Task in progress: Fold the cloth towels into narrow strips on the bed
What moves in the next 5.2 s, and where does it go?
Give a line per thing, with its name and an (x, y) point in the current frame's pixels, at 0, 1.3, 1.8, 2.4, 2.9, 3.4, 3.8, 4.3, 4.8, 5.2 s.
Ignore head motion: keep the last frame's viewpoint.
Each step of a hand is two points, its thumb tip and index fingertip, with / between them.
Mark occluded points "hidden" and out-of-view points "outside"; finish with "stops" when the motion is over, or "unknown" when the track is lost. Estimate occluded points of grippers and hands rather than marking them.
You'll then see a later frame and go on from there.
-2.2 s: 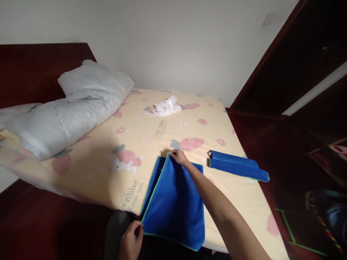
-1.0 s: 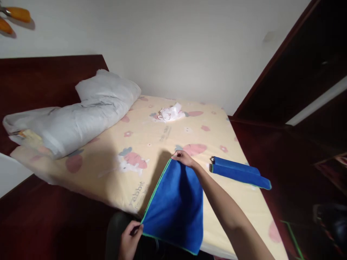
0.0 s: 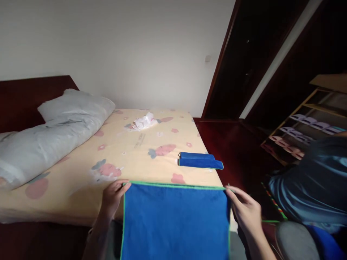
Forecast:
blue towel with green trim: (176, 222) (172, 198) (172, 191) stops
left hand: (129, 184)/(127, 182) (138, 212)/(138, 208) (139, 209)/(139, 208) (141, 202)/(141, 204) (140, 201)/(142, 201) (141, 204)/(139, 203) (141, 206)/(139, 207) (138, 204)/(139, 204) (166, 227)/(169, 210) (159, 223)/(164, 208)
right hand: (226, 192)/(226, 186) (211, 224)/(209, 220) (208, 214)/(207, 211) (204, 210)/(205, 213) (207, 206)/(205, 205) (206, 206)/(207, 209) (205, 209)/(206, 211) (207, 210)/(208, 208) (174, 226)/(173, 209) (186, 221)/(187, 206)

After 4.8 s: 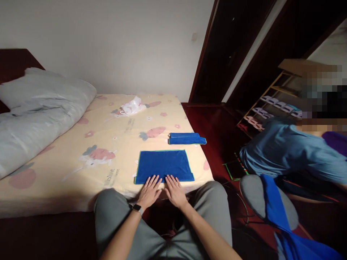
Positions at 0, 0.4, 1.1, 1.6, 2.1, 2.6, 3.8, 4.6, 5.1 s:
left hand: (161, 190)/(163, 179) (155, 189)/(158, 178) (141, 184)/(144, 178) (139, 183)/(144, 179) (142, 184)/(147, 178) (144, 183)/(149, 176) (139, 177)/(137, 174) (135, 176)/(136, 173) (142, 177)/(143, 171)
right hand: (167, 189)/(166, 177) (176, 185)/(177, 174) (187, 184)/(188, 175) (187, 184)/(188, 175) (187, 184)/(187, 175) (189, 182)/(187, 174) (192, 171)/(191, 173) (193, 170)/(191, 169) (192, 171)/(192, 170)

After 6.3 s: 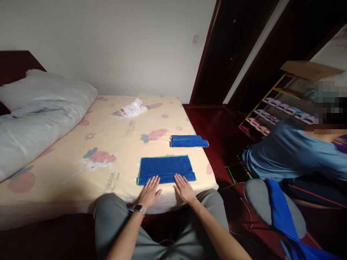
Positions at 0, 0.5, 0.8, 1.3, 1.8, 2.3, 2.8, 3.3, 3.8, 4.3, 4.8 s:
left hand: (161, 190)/(161, 178) (144, 187)/(146, 178) (141, 184)/(146, 177) (140, 191)/(145, 186) (140, 182)/(140, 178) (140, 180)/(141, 177) (139, 182)/(139, 178) (167, 191)/(169, 180) (145, 186)/(148, 175) (140, 184)/(143, 180) (142, 180)/(139, 175)
right hand: (175, 186)/(174, 176) (190, 183)/(187, 174) (193, 180)/(187, 172) (199, 188)/(191, 181) (196, 177)/(194, 178) (196, 176)/(196, 175) (196, 177)/(197, 172) (170, 189)/(168, 178) (193, 182)/(191, 173) (196, 178)/(193, 174) (195, 173)/(193, 171)

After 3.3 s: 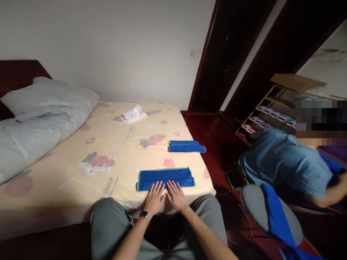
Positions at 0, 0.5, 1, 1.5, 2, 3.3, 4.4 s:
blue towel with green trim: (165, 178) (165, 179) (166, 178) (165, 178) (165, 178) (166, 175) (187, 151)
left hand: (165, 196)/(167, 184) (143, 191)/(146, 180) (139, 188)/(141, 184) (140, 185)/(138, 180) (139, 182)/(138, 177) (140, 178)/(140, 176) (167, 161)/(168, 156)
right hand: (168, 194)/(166, 183) (191, 187)/(189, 178) (194, 183)/(191, 179) (193, 178)/(191, 176) (193, 177)/(192, 171) (192, 173)/(191, 171) (206, 155)/(209, 150)

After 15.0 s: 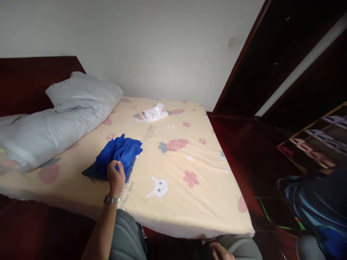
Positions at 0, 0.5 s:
plain blue cloth: (119, 153) (182, 225)
left hand: (121, 163)/(122, 164) (193, 250)/(196, 248)

